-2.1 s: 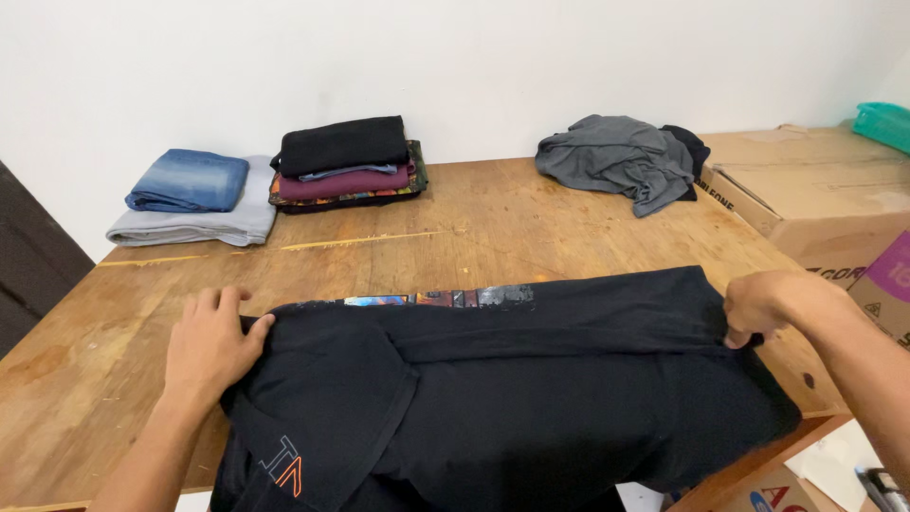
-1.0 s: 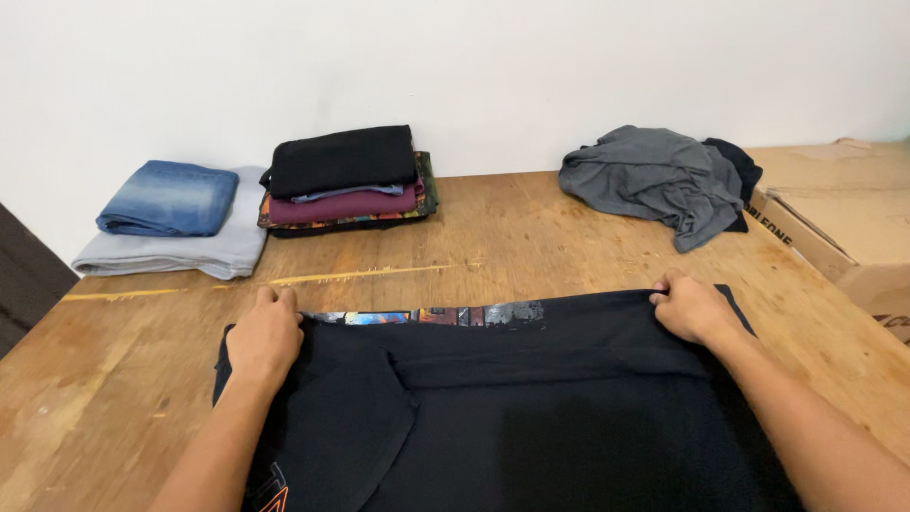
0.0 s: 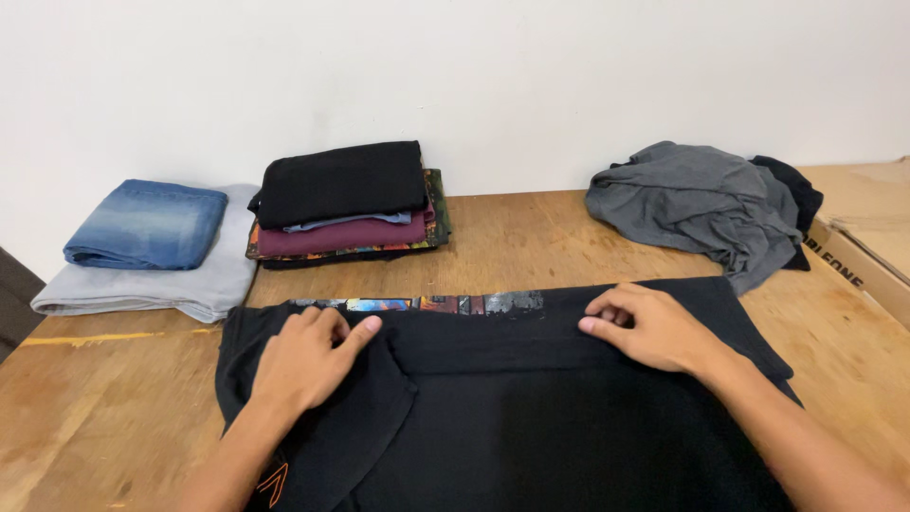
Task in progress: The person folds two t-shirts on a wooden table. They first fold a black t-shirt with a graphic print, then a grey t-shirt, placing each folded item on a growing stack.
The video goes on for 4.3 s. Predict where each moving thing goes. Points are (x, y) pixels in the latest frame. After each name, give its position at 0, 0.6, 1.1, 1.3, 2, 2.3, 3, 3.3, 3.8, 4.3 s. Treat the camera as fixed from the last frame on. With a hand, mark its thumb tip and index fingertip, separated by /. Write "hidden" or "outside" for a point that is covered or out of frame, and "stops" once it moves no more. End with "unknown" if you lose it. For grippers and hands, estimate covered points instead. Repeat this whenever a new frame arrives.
black t-shirt with graphic print: (498, 408) (504, 419) (504, 417) (505, 418) (509, 423) (522, 424) (520, 424) (519, 426) (514, 433) (528, 426)
left hand: (371, 330)/(340, 345) (356, 441)/(374, 411) (292, 355)/(263, 328) (297, 369)/(255, 330) (253, 383)/(212, 412) (275, 439)/(238, 453) (211, 489)/(173, 499) (188, 488)/(157, 481) (228, 407)/(208, 418) (231, 454)/(183, 440)
right hand: (587, 326)/(595, 312) (606, 391)/(581, 381) (653, 319)/(665, 293) (664, 333)/(677, 298) (569, 332)/(572, 294) (425, 411)/(392, 365) (420, 434)/(433, 358) (422, 430)/(433, 360) (345, 474)/(280, 458) outside/(317, 499)

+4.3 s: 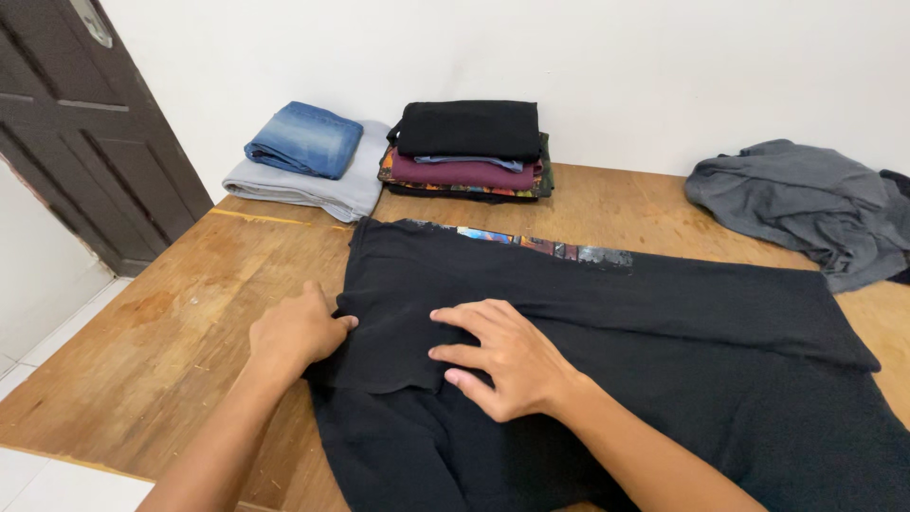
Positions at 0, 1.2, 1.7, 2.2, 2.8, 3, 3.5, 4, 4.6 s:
black t-shirt with graphic print: (586, 374) (573, 377) (575, 369) (581, 371) (580, 373) (582, 369) (584, 355) (589, 344) (588, 331)
left hand: (348, 325)/(311, 307) (420, 295)/(389, 256) (410, 375)/(414, 348) (406, 461)/(433, 434) outside/(432, 488) outside/(428, 488) (406, 388)/(386, 396) (435, 405)/(423, 362) (387, 306)/(398, 316)
right hand: (454, 375)/(437, 349) (706, 319)/(727, 292) (691, 375)/(695, 350) (700, 456)/(697, 427) outside/(738, 495) outside/(738, 494) (743, 490)/(744, 470) (739, 464)/(768, 418) (868, 444)/(829, 406)

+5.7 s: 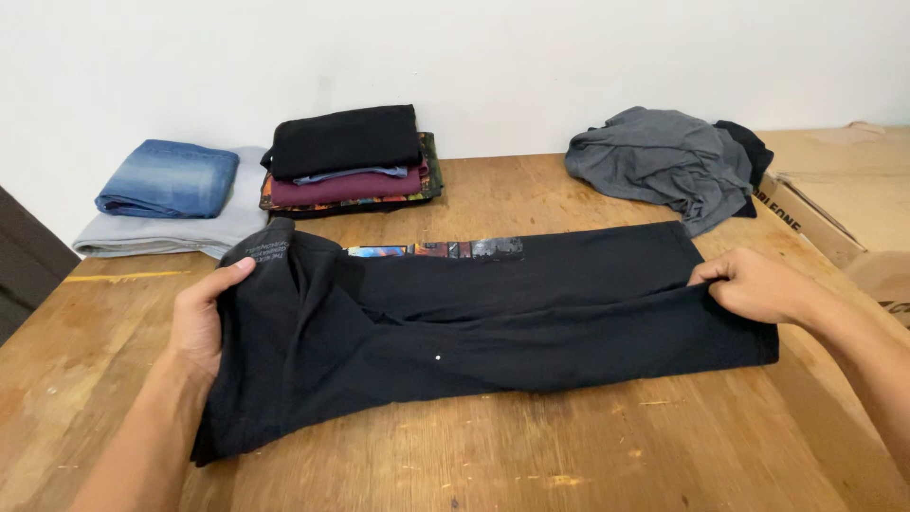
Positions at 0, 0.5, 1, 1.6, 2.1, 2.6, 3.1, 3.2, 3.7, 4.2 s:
left hand: (246, 265)/(273, 263) (286, 274)/(267, 275) (283, 279)/(242, 295) (278, 311)/(244, 316) (270, 383)/(204, 434) (227, 420)/(202, 417) (182, 428)/(186, 427) (189, 429)/(190, 430) (190, 429)/(174, 414) (206, 304)/(184, 332)
right hand: (717, 291)/(692, 287) (702, 287)/(674, 274) (503, 287)/(493, 278) (337, 332)/(357, 331) (334, 343)/(357, 330) (327, 388)/(347, 319) (343, 392)/(362, 311) (344, 392)/(363, 313) (344, 394)/(365, 317) (334, 290)/(355, 283)

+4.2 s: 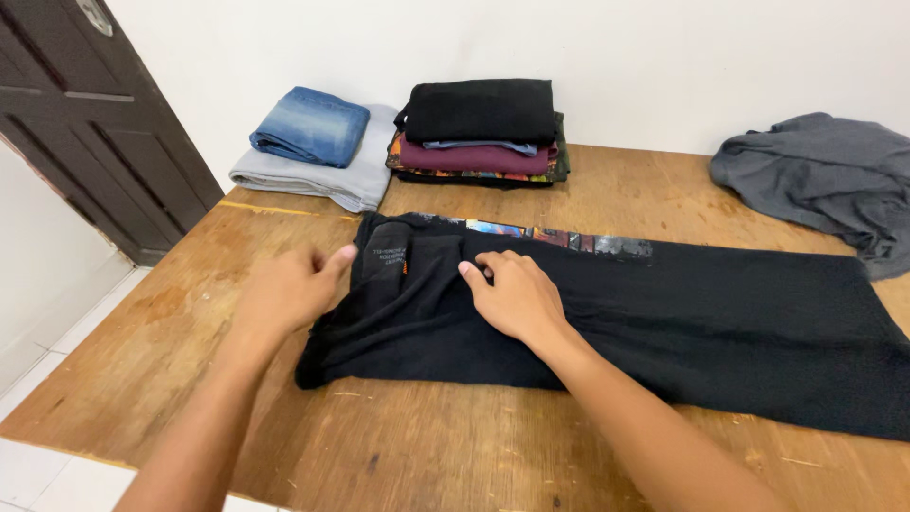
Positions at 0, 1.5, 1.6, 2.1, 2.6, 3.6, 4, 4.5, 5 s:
black t-shirt with graphic print: (590, 321) (587, 333) (587, 333) (587, 333) (587, 333) (576, 335) (586, 332) (548, 324) (547, 325)
left hand: (348, 254)/(321, 274) (440, 297)/(407, 255) (439, 305)/(404, 262) (420, 318)/(393, 273) (420, 313)/(394, 273) (741, 345)/(701, 296) (749, 313)/(705, 278) (623, 269)/(684, 283) (640, 268)/(687, 268)
right hand: (464, 266)/(478, 263) (465, 298)/(478, 257) (493, 299)/(506, 260) (655, 312)/(665, 282) (767, 324)/(778, 296) (857, 330)/(884, 331) (844, 281)/(857, 280) (723, 277)/(715, 278) (684, 300)/(680, 265)

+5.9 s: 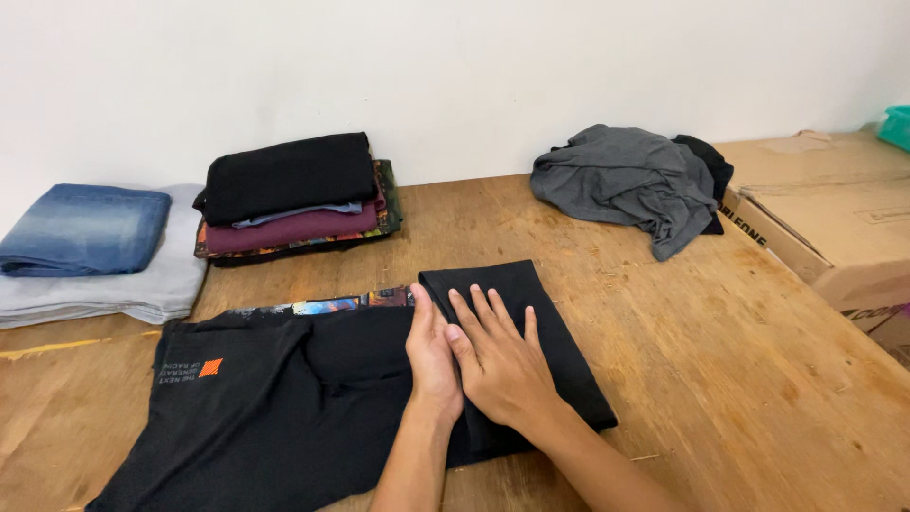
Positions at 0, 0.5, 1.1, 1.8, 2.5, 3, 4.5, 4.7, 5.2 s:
black t-shirt with graphic print: (377, 384) (377, 384) (374, 390) (447, 368) (409, 368) (401, 373) stops
left hand: (412, 292)/(438, 277) (476, 321)/(432, 279) (498, 348)/(440, 316) (559, 296)/(507, 293) (410, 271)/(475, 256) (376, 279)/(417, 264) (442, 335)/(387, 296) (434, 339)/(393, 297) (428, 337)/(368, 304)
right hand: (455, 335)/(457, 294) (489, 337)/(500, 294) (535, 305)/(538, 316) (587, 253)/(582, 246) (467, 278)/(466, 263) (439, 334)/(435, 290) (454, 303)/(470, 273) (492, 298)/(523, 294) (495, 312)/(510, 321)

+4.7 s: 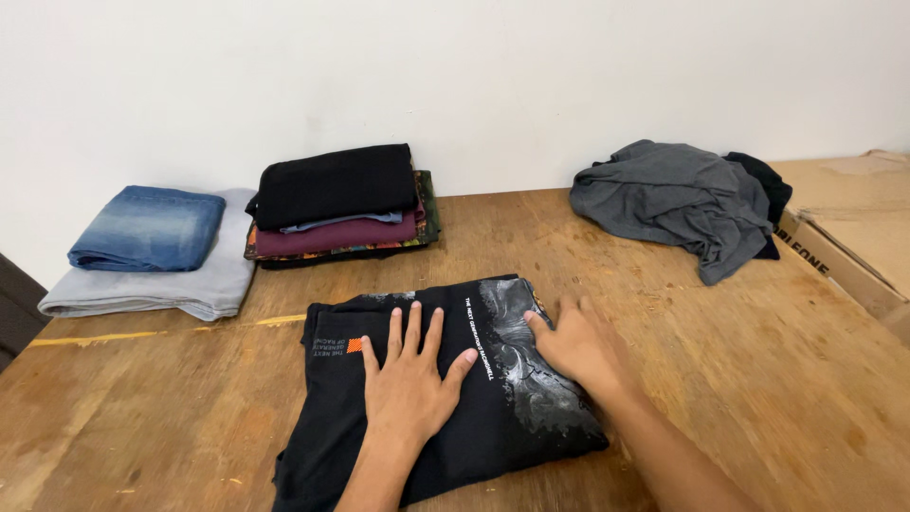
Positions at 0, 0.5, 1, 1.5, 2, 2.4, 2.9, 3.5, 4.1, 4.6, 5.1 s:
black t-shirt with graphic print: (441, 391) (441, 391) (471, 388) (481, 386) (454, 390) (431, 391) (405, 400) (405, 400) (420, 400) (454, 394) (469, 373)
left hand: (472, 355)/(432, 309) (466, 352)/(407, 315) (495, 342)/(437, 322) (465, 312)/(477, 307) (369, 307)/(448, 304) (335, 321)/(410, 290) (301, 325)/(363, 331) (404, 337)/(391, 302) (421, 340)/(424, 304) (420, 358)/(419, 315) (404, 349)/(342, 359)
right hand: (531, 315)/(563, 312) (534, 329)/(549, 339) (554, 301)/(544, 301) (515, 280)/(510, 269) (445, 290)/(440, 275) (391, 328)/(398, 288) (339, 371)/(351, 336) (344, 457)/(388, 362) outside/(342, 458) (485, 481)/(490, 478) (537, 324)/(559, 311)

